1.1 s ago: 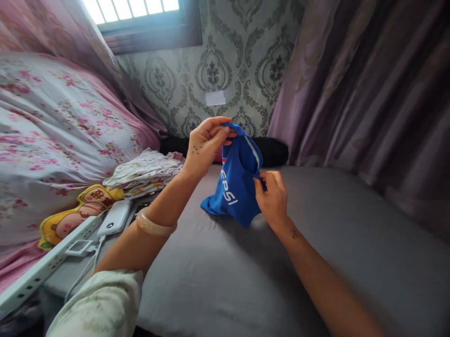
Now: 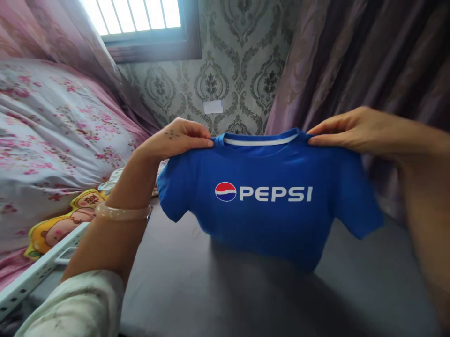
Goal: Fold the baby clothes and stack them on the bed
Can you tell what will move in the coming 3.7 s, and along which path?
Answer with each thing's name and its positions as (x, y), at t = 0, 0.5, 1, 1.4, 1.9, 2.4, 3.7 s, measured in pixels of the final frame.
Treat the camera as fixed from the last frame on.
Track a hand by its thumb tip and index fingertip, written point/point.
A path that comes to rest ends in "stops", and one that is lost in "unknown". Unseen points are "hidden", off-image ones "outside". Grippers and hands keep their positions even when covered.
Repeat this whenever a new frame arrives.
blue Pepsi baby T-shirt: (264, 211) (258, 186) (251, 187) (259, 178) (248, 174) (247, 181) (243, 254)
left hand: (214, 143)/(211, 139) (218, 130)/(213, 131) (224, 130)/(220, 132) (221, 130)/(219, 133) (223, 122)/(220, 125) (208, 127)/(205, 120) (224, 190)/(223, 192)
right hand: (304, 141)/(303, 137) (300, 135)/(299, 133) (298, 129)/(296, 129) (297, 124)/(295, 127) (287, 119)/(286, 122) (310, 134)/(309, 128) (265, 196)/(264, 197)

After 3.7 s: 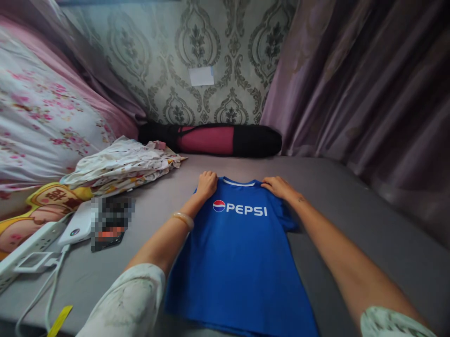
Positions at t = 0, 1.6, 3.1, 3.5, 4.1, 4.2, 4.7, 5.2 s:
blue Pepsi baby T-shirt: (238, 245) (238, 222) stops
left hand: (217, 178)/(216, 180) (213, 173)/(207, 179) (196, 178)/(191, 178) (192, 177)/(191, 177) (192, 177)/(191, 176) (206, 176)/(206, 176) (233, 181)/(228, 174) (216, 194)/(212, 184)
right hand: (262, 184)/(261, 185) (270, 167)/(271, 182) (286, 183)/(284, 184) (284, 185)/(285, 185) (279, 183)/(277, 181) (269, 182)/(268, 178) (246, 182)/(251, 175) (269, 193)/(274, 186)

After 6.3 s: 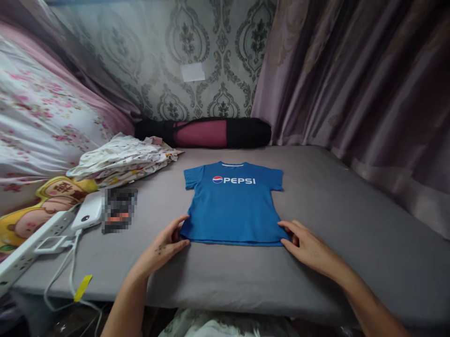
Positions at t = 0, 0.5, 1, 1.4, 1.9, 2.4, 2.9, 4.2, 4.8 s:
left hand: (189, 239)/(189, 217) (189, 229)/(191, 221) (175, 235)/(187, 223) (180, 236)/(189, 236) (202, 207)/(206, 205) (218, 194)/(212, 184) (204, 221)/(205, 204) (242, 221)/(238, 203) (233, 211)/(220, 198)
right hand: (283, 239)/(276, 225) (288, 240)/(277, 228) (294, 241)/(281, 228) (296, 246)/(286, 249) (265, 217)/(260, 220) (240, 194)/(245, 185) (261, 226)/(256, 209) (240, 168)/(247, 163) (214, 170)/(218, 164)

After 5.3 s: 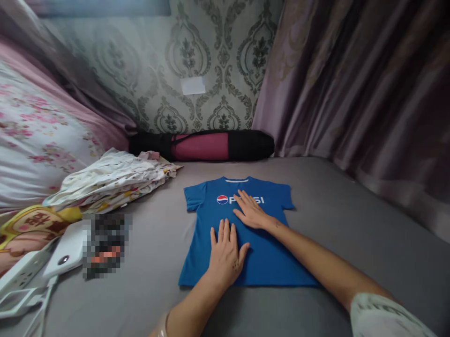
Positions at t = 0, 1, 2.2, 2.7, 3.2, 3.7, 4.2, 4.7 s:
left hand: (249, 245)/(235, 225) (287, 209)/(286, 208) (282, 181)/(280, 184) unknown
right hand: (234, 210)/(234, 195) (297, 294)/(283, 268) (304, 268)/(305, 270) (299, 279)/(289, 272) (293, 291)/(286, 290) (260, 201)/(261, 193) (254, 187)/(258, 181) (251, 188)/(252, 180)

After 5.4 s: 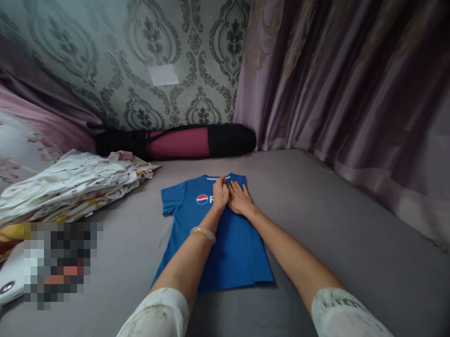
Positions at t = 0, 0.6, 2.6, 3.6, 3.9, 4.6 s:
left hand: (223, 184)/(226, 178) (226, 188)/(231, 179) (228, 183)/(226, 181) (239, 193)/(244, 191) (230, 190)/(231, 189) (224, 193)/(225, 189)
right hand: (227, 195)/(228, 184) (233, 216)/(236, 201) (245, 185)/(245, 178) (248, 183)/(245, 179) (240, 181)/(239, 175) (234, 185)/(240, 178)

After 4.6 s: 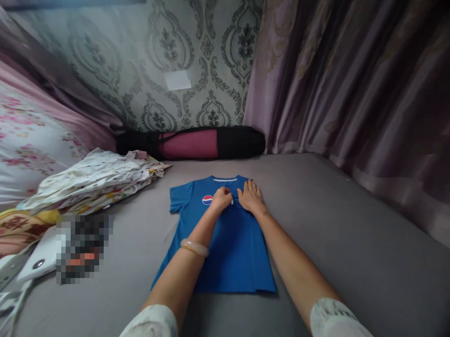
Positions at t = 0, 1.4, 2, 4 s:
left hand: (230, 195)/(230, 192) (179, 204)/(172, 205) (189, 195)/(190, 193) (197, 211)/(200, 214)
right hand: (240, 188)/(247, 181) (197, 189)/(202, 181) (203, 177)/(195, 184) unknown

